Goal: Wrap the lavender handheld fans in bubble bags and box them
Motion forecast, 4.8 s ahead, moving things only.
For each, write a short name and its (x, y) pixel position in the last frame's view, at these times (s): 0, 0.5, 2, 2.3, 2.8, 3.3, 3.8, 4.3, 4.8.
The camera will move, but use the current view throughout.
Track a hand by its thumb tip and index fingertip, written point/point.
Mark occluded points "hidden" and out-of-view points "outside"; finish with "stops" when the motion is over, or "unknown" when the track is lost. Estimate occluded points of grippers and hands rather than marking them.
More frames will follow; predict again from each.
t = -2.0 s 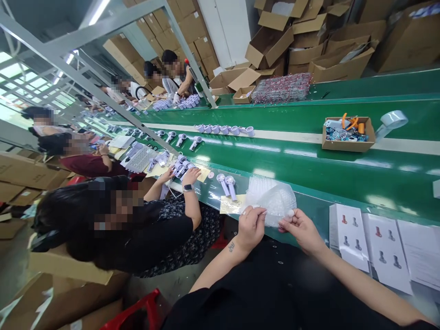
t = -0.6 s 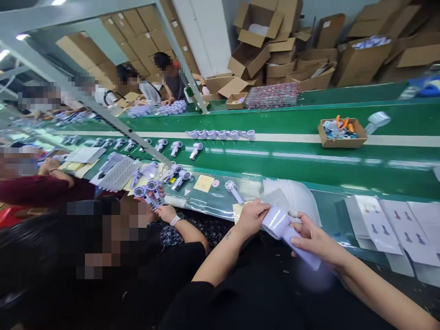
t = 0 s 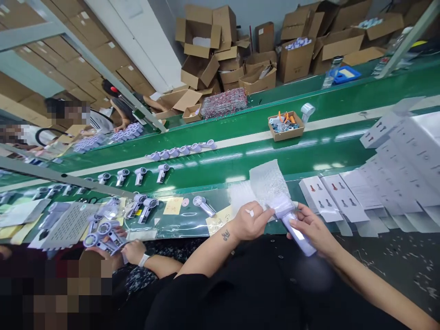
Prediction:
lavender handheld fan: (293, 225) (308, 218) (317, 236) (303, 231) (284, 202) (289, 172) (294, 178) (301, 159) (307, 142)
lavender handheld fan: (203, 205) (203, 205) (203, 205) (203, 205) (203, 205) (203, 205) (203, 205) (203, 205) (215, 199)
clear bubble bag: (269, 186) (278, 189) (311, 235) (299, 229) (277, 199) (285, 171) (292, 178) (300, 160) (307, 142)
white printed product box: (320, 199) (320, 199) (320, 199) (320, 199) (313, 193) (298, 175) (299, 175) (304, 156) (309, 140)
left hand: (266, 217)/(275, 213) (293, 208)/(296, 207) (310, 232)/(311, 212) (318, 248)/(319, 230) (280, 191)/(277, 189) (292, 163)/(287, 161) (318, 184)/(316, 172) (237, 183)/(237, 183) (220, 198)/(223, 202)
right hand: (290, 220)/(287, 205) (310, 210)/(312, 204) (355, 236)/(355, 238) (339, 232)/(335, 229) (342, 210)/(343, 208) (312, 169)/(309, 169) (323, 169)/(316, 166) unknown

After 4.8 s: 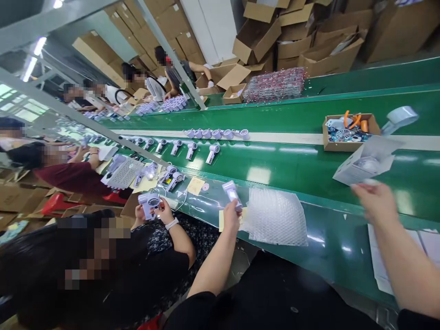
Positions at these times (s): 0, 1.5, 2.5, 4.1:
lavender handheld fan: (232, 195) (352, 277) (355, 303) (360, 262)
clear bubble bag: (276, 217) (321, 220) (347, 287) (354, 258)
white printed product box: (388, 261) (388, 261) (388, 261) (343, 251)
left hand: (237, 199)/(239, 204) (325, 243)/(325, 245) (328, 272)/(333, 266) (349, 262)/(344, 253)
right hand: (346, 183)/(348, 184) (346, 266)/(342, 244) (368, 301)/(377, 318) (370, 277)/(365, 250)

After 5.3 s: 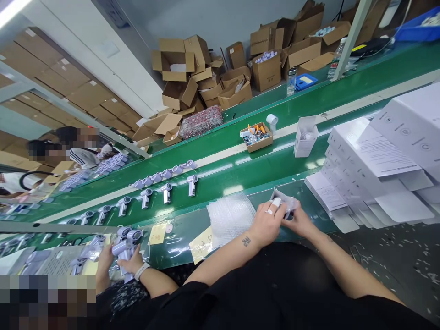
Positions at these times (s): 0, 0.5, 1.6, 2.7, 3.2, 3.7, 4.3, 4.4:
lavender handheld fan: (282, 205) (275, 205) (266, 151) hidden hidden hidden hidden hidden
lavender handheld fan: (192, 185) (192, 185) (193, 181) (206, 220) stops
lavender handheld fan: (166, 192) (166, 192) (166, 192) (166, 192) (166, 192) (166, 192) (190, 225) (187, 227)
lavender handheld fan: (146, 197) (146, 197) (146, 197) hidden (166, 222) (158, 235) stops
clear bubble bag: (283, 204) (275, 205) (266, 151) hidden hidden hidden hidden hidden
white printed product box: (285, 206) (278, 205) (271, 160) stops
left hand: (282, 219)/(287, 207) (284, 217)/(282, 205) (205, 192)/(203, 191) unknown
right hand: (279, 220)/(284, 201) (278, 218)/(280, 196) (260, 188)/(264, 186) unknown

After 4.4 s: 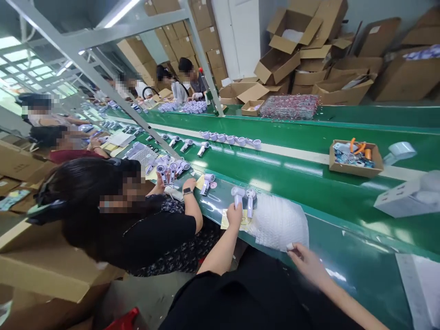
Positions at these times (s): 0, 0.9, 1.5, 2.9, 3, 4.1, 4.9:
lavender handheld fan: (237, 197) (348, 280) (324, 277) (328, 286) (326, 280) (331, 268) (349, 280)
clear bubble bag: (282, 224) (291, 228) (303, 228) (316, 227) (313, 225) (331, 265) (341, 278)
left hand: (240, 202)/(241, 206) (294, 252)/(293, 252) (300, 234)/(300, 237) (312, 265)/(314, 264) (309, 266)/(312, 265) (322, 270)/(322, 274) (350, 289)/(344, 270)
right hand: (288, 251)/(288, 252) (346, 271)/(345, 267) (320, 265)/(317, 254) (323, 266)/(328, 263) (323, 265)/(329, 263) (353, 279)/(356, 267) (387, 305)/(382, 301)

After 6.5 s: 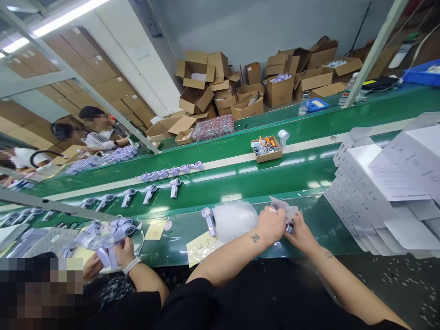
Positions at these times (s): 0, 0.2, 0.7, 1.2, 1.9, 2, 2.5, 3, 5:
lavender handheld fan: (209, 220) (209, 220) (209, 220) (205, 220) (281, 225) (285, 237) (277, 244) (275, 247) (264, 228)
lavender handheld fan: (287, 216) (291, 214) (291, 163) hidden hidden hidden hidden hidden hidden
clear bubble bag: (285, 213) (291, 213) (291, 163) hidden hidden hidden hidden hidden hidden
clear bubble bag: (236, 221) (236, 221) (236, 221) (236, 221) (242, 224) (241, 223) (253, 216) (261, 207) (264, 229)
white printed product box: (289, 216) (293, 209) (286, 163) stops
left hand: (284, 219)/(282, 212) (293, 234)/(293, 219) (236, 219)/(238, 221) (210, 225)/(209, 231) (252, 247)/(252, 248) (252, 244)/(253, 244) (256, 230)/(259, 232) (256, 227)/(259, 230) (253, 212)/(253, 212)
right hand: (283, 231)/(286, 217) (289, 227)/(294, 213) (284, 169)/(293, 161) (277, 188)/(278, 185) (278, 221)/(278, 218) (281, 232)/(280, 227) (274, 238)/(272, 232) (267, 236)/(270, 229) outside

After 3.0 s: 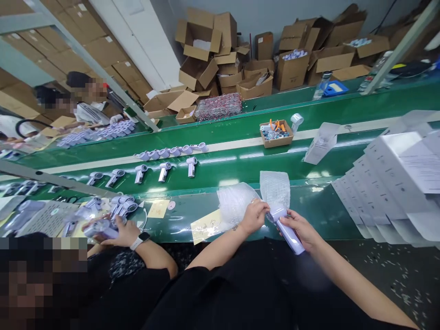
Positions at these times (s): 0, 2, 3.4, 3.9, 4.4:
lavender handheld fan: (287, 230) (283, 215) (288, 191) (293, 192) hidden
clear bubble bag: (275, 192) (283, 215) (288, 183) (294, 186) (291, 192)
white printed product box: hidden outside (284, 192) (289, 194) (288, 187)
left hand: (267, 210)/(270, 213) (271, 195)/(268, 196) unknown
right hand: (280, 219)/(281, 213) outside (276, 207)/(288, 189) (284, 205)/(294, 189) (288, 205)/(293, 188)

